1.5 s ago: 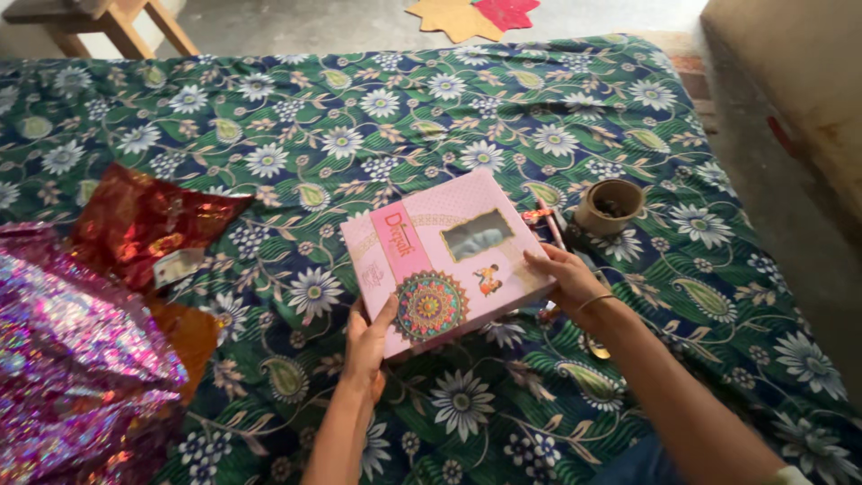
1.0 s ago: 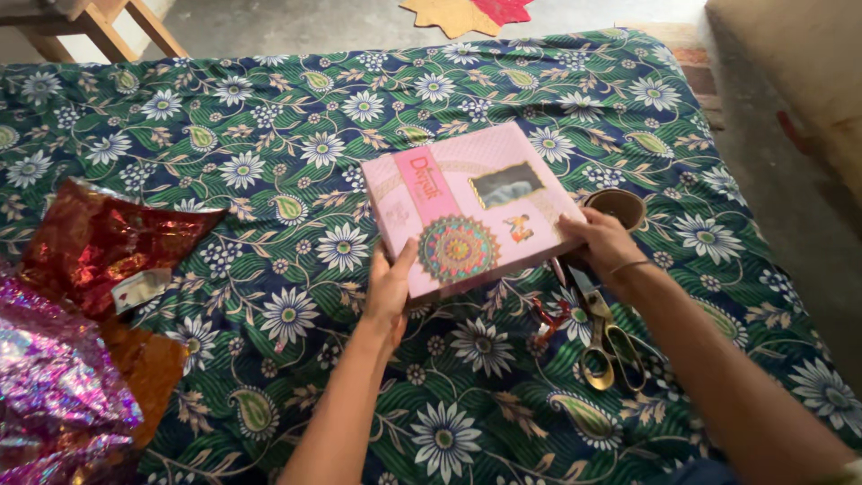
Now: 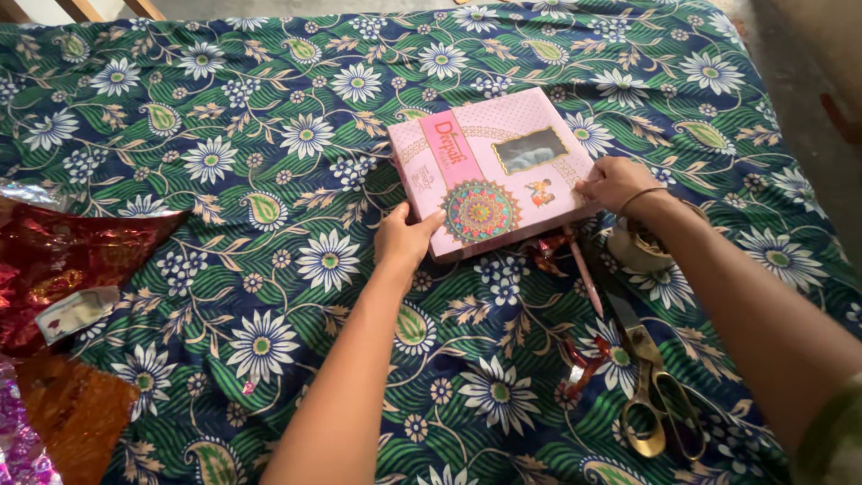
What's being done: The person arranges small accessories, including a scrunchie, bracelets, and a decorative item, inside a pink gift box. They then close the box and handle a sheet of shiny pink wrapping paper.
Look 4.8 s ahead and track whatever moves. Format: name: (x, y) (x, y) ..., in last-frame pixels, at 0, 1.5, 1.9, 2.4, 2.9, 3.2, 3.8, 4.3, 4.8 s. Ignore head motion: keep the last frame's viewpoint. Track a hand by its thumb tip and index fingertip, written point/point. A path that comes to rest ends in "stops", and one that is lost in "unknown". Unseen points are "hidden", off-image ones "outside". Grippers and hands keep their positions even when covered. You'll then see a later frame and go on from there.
pink gift box: (494, 171) (517, 172) stops
shiny pink floral wrapping paper: (19, 431) (19, 431) (19, 431) (19, 431) (22, 432) (27, 425) (160, 285) (258, 280) (310, 266)
left hand: (440, 217)/(422, 212) (99, 361)/(123, 353) outside/(15, 427) (50, 472)/(108, 421) (76, 472)/(135, 423) (91, 462)/(147, 416) (93, 476)/(109, 429) outside/(68, 445) (166, 439)/(178, 395)
right hand: (578, 189)/(598, 191) (294, 306)/(291, 304) (216, 372)/(208, 368) (67, 424)/(63, 412) outside/(21, 413) outside/(5, 434) (220, 320)/(214, 309) (426, 290)/(425, 285) (417, 316)/(412, 308)

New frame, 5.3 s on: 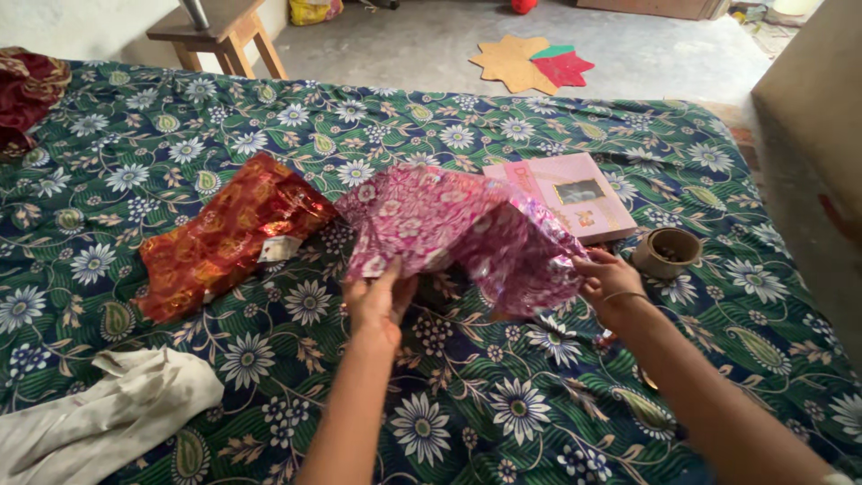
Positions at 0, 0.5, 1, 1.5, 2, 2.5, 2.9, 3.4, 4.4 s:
shiny pink floral wrapping paper: (458, 236) (480, 242) (470, 251) (477, 256) (492, 239) (459, 207) (442, 211) (455, 215) (478, 221)
left hand: (399, 260)/(382, 251) (365, 259)/(361, 251) (373, 298)/(348, 287) (366, 288)/(321, 289) (473, 328)/(446, 236) (561, 320)/(538, 232) (504, 259)/(532, 222) (486, 287)/(516, 261) (445, 301)/(468, 284)
right hand: (579, 261)/(582, 248) (612, 248)/(619, 232) (608, 261)/(612, 235) (594, 254)/(586, 249) (596, 259)/(604, 201) (544, 250)/(565, 186) (569, 216)/(598, 189) (610, 204)/(604, 208) (630, 199)/(610, 184)

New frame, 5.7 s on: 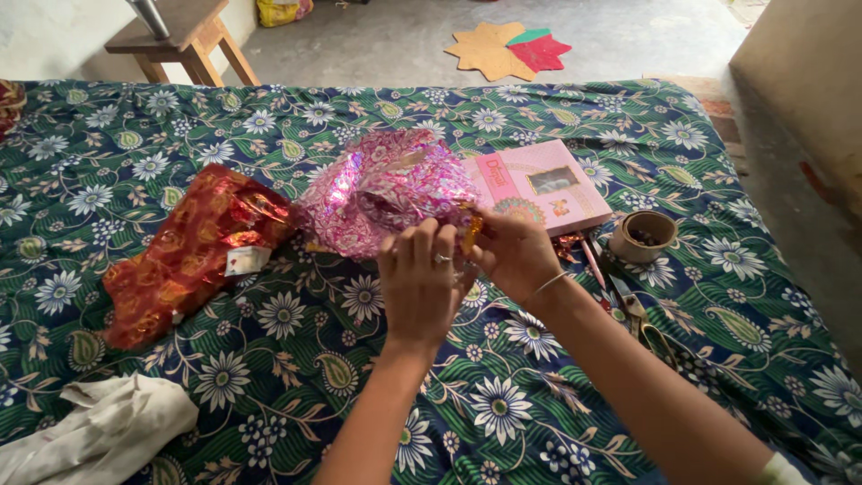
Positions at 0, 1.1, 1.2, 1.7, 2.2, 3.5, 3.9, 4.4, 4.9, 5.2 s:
pink gift box: (536, 189) (536, 189) (536, 189) (536, 189) (536, 189) (536, 189) (536, 189) (536, 189) (536, 189) (535, 108)
shiny pink floral wrapping paper: (384, 193) (435, 192) (441, 189) (451, 193) (427, 218) (419, 242) (422, 251) stops
left hand: (475, 258)/(449, 226) (353, 247)/(352, 243) (349, 241)/(352, 237) (353, 264)/(356, 258) (359, 317)/(364, 301) (316, 350)/(327, 345) (298, 345)/(305, 344) (401, 285)/(393, 263) (464, 294)/(442, 253) (460, 292)/(434, 254)
right hand: (492, 212)/(472, 212) (555, 173)/(547, 157) (555, 163)/(549, 150) (602, 181)/(594, 175) (566, 209)/(562, 226) (535, 279)/(533, 253) (542, 306)/(538, 302) (580, 253)/(581, 259) (591, 213)/(584, 219) (581, 204)/(576, 213)

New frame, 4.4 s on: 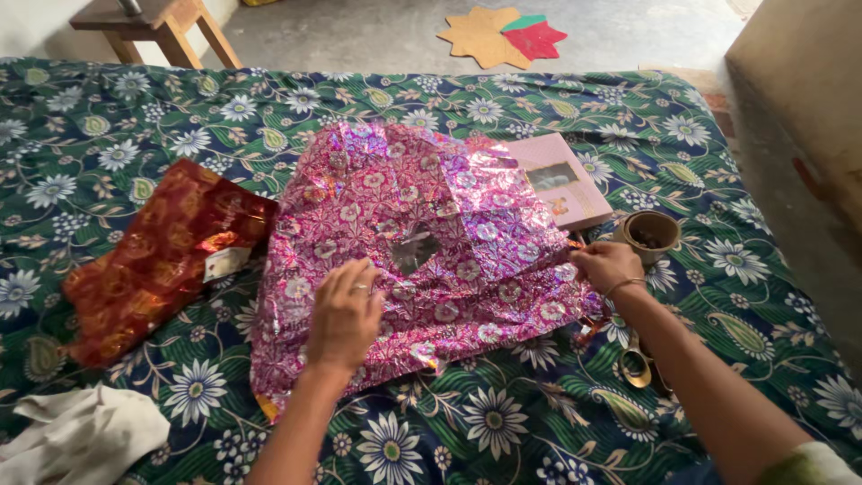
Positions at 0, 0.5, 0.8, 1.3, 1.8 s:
pink gift box: (552, 183) (552, 183) (553, 161) (569, 149) (607, 149)
left hand: (383, 290)/(375, 266) (451, 299)/(429, 255) stops
right hand: (576, 256)/(576, 261) (588, 213)/(581, 218) (578, 203)/(572, 212) (588, 181)/(586, 185) (636, 168)/(623, 165)

